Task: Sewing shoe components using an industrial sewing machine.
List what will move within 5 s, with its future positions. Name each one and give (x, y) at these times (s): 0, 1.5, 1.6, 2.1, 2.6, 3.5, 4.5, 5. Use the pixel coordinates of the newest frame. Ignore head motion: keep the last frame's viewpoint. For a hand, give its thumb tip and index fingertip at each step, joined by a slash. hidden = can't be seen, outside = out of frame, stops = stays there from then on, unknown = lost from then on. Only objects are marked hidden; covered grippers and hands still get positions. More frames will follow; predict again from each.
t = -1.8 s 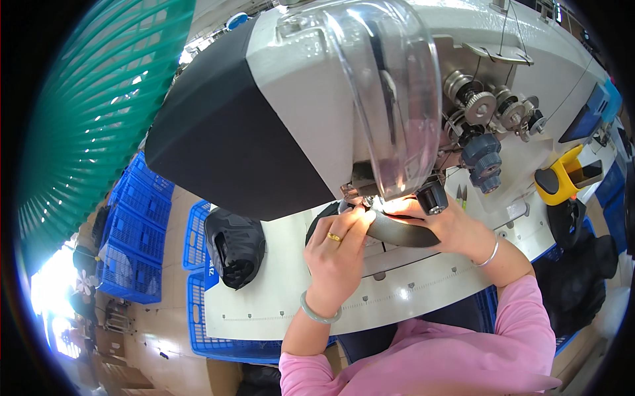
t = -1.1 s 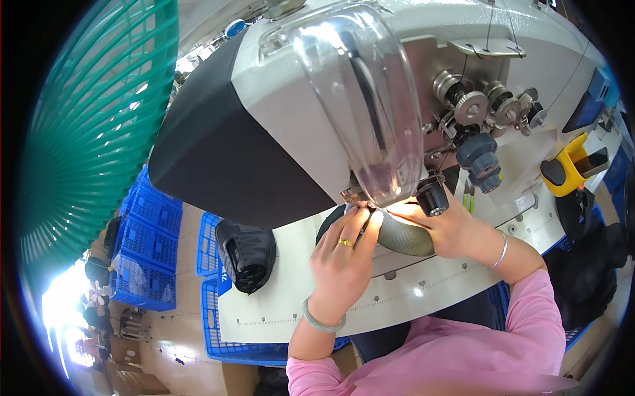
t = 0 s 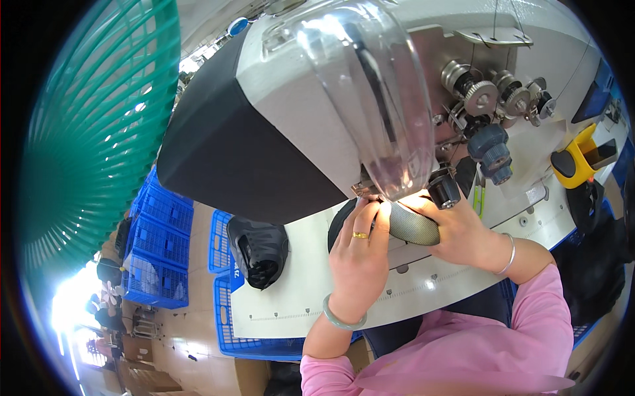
left hand: (377, 232)/(385, 211) (377, 230)/(384, 210) (377, 221)/(379, 208) (380, 236)/(386, 219) (376, 234)/(382, 222) (376, 231)/(385, 220) (378, 216)/(379, 202) (377, 234)/(386, 218)
right hand: (422, 235)/(407, 224) (413, 239)/(402, 220) (407, 237)/(398, 219) (418, 243)/(404, 227) (416, 241)/(404, 228) (426, 241)/(404, 223) (403, 241)/(397, 218) (418, 239)/(408, 222)

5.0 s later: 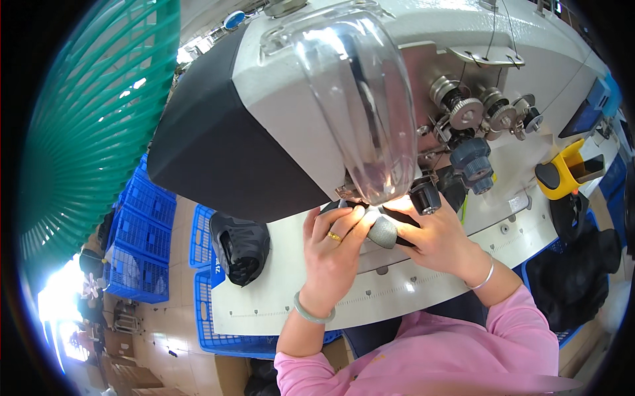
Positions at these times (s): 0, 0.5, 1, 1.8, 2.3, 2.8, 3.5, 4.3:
black shoe upper with textured toe cap: (392, 226) (388, 223) (448, 191) (444, 192) (447, 202) (455, 192) (459, 204) (461, 204)
left hand: (358, 235)/(367, 220) (357, 235)/(368, 215) (360, 230)/(366, 217) (359, 235)/(367, 217) (359, 237)/(367, 216) (358, 231)/(364, 214) (358, 226)/(364, 214) (354, 221)/(359, 212)
right hand: (399, 242)/(389, 225) (402, 238)/(389, 223) (402, 236)/(387, 219) (400, 243)/(388, 219) (390, 247)/(386, 219) (406, 230)/(400, 203) (393, 236)/(388, 205) (392, 228)/(389, 201)

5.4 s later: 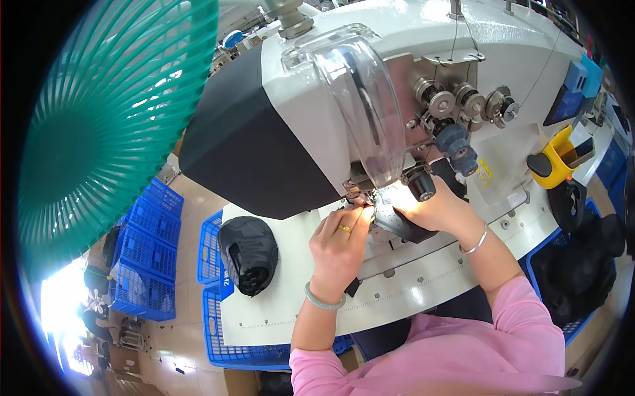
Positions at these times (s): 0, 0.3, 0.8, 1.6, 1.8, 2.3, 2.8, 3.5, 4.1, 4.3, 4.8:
black shoe upper with textured toe cap: (412, 220) (411, 219) (396, 212) (436, 180) (431, 175) (358, 212) (358, 205) (387, 282) (405, 291) (406, 290) (394, 297)
left hand: (364, 221)/(369, 211) (365, 220)/(369, 213) (366, 230)/(363, 213) (380, 242)/(372, 214) (383, 242)/(373, 213) (374, 232)/(368, 210) (332, 177)/(323, 160) (358, 256)/(354, 265) (378, 248)/(391, 251) (381, 249)/(390, 250) (389, 271)/(390, 258)
right hand: (394, 208)/(399, 201) (390, 201)/(387, 187) (398, 209)/(392, 195) (401, 216)/(385, 195) (399, 210)/(382, 189) (398, 202)/(390, 196) (402, 186)/(394, 175) (376, 259)/(362, 252) (405, 234)/(399, 255) (402, 234)/(402, 253) (394, 263)/(387, 262)

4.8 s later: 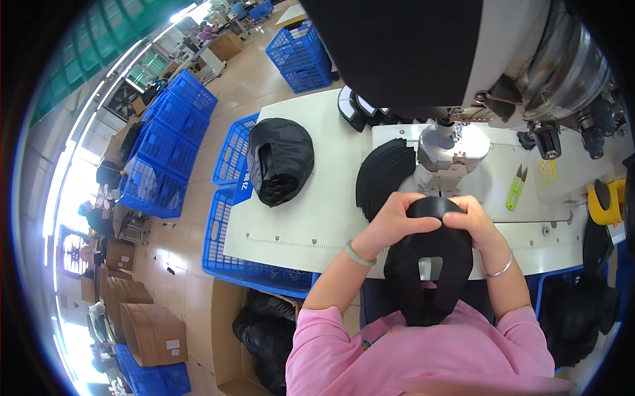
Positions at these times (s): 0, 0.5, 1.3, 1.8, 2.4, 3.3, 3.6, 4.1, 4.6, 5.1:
black shoe upper with textured toe cap: (429, 255) (423, 257) (436, 264) (454, 273) (450, 280) (450, 281) (449, 280) (451, 281) (451, 282) (464, 282)
black shoe upper: (281, 160) (281, 160) (305, 242) (376, 288) (377, 297) (378, 301) (379, 300) (381, 302) (380, 307) (396, 313)
left hand: (434, 225)/(438, 211) (318, 166)/(305, 154) (286, 263)/(259, 230) (368, 311)/(336, 274) (374, 317)/(338, 286) (378, 317)/(339, 288) (377, 316)/(339, 287) (374, 312)/(341, 284) (366, 302)/(330, 279) (386, 291)/(358, 267)
right hand: (443, 218)/(434, 214) (445, 226)/(435, 217) (458, 212)/(443, 210) (479, 226)/(467, 217) (476, 239)/(466, 226) (475, 237)/(465, 226) (474, 237)/(464, 226) (475, 242)/(467, 229) (477, 245)/(468, 230) (491, 246)/(483, 233)

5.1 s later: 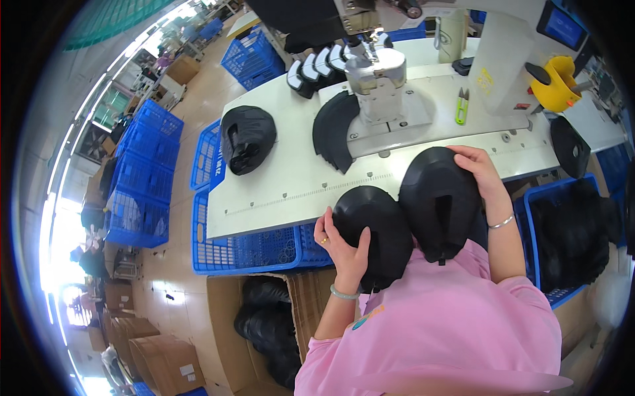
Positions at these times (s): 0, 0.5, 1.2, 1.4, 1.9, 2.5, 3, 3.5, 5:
black shoe upper with textured toe cap: (439, 202) (439, 201) (449, 192) (445, 184) (443, 191) (443, 190) (449, 193) (452, 193) (456, 195)
black shoe upper: (248, 139) (248, 138) (267, 147) (321, 176) (368, 220) (371, 224) (388, 220) (395, 223) (306, 185)
left hand: (364, 230)/(329, 209) (229, 143)/(210, 150) (254, 175)/(221, 161) (302, 220)/(259, 189) (352, 253)/(318, 224) (360, 256)/(322, 231) (378, 255)/(337, 227) (395, 258)/(342, 229) (279, 183)/(257, 160)
right hand: (451, 158)/(441, 151) (451, 156)/(441, 150) (463, 137)/(450, 133) (464, 130)/(451, 123) (462, 139)/(449, 130) (461, 139)/(448, 131) (461, 142)/(446, 133) (467, 139)/(450, 131) (478, 142)/(463, 131)

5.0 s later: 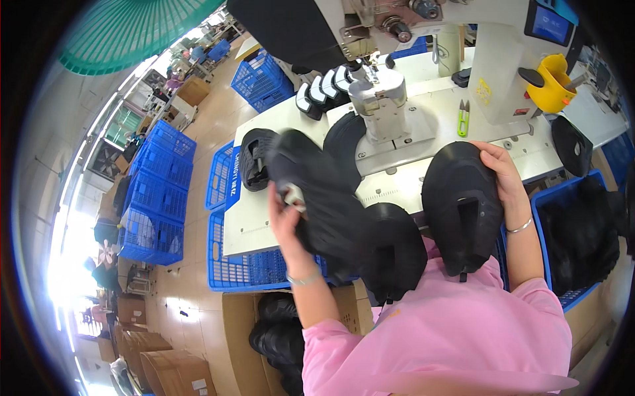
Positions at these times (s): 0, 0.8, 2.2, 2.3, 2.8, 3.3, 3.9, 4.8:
black shoe upper with textured toe cap: (461, 206) (476, 143) outside outside outside (511, 10) (475, 174) (372, 189)
black shoe upper: (317, 203) (254, 149) stops
left hand: (292, 202)/(271, 180) (321, 122)/(321, 113) unknown
right hand: (479, 153)/(465, 143) (499, 83)/(475, 67) unknown

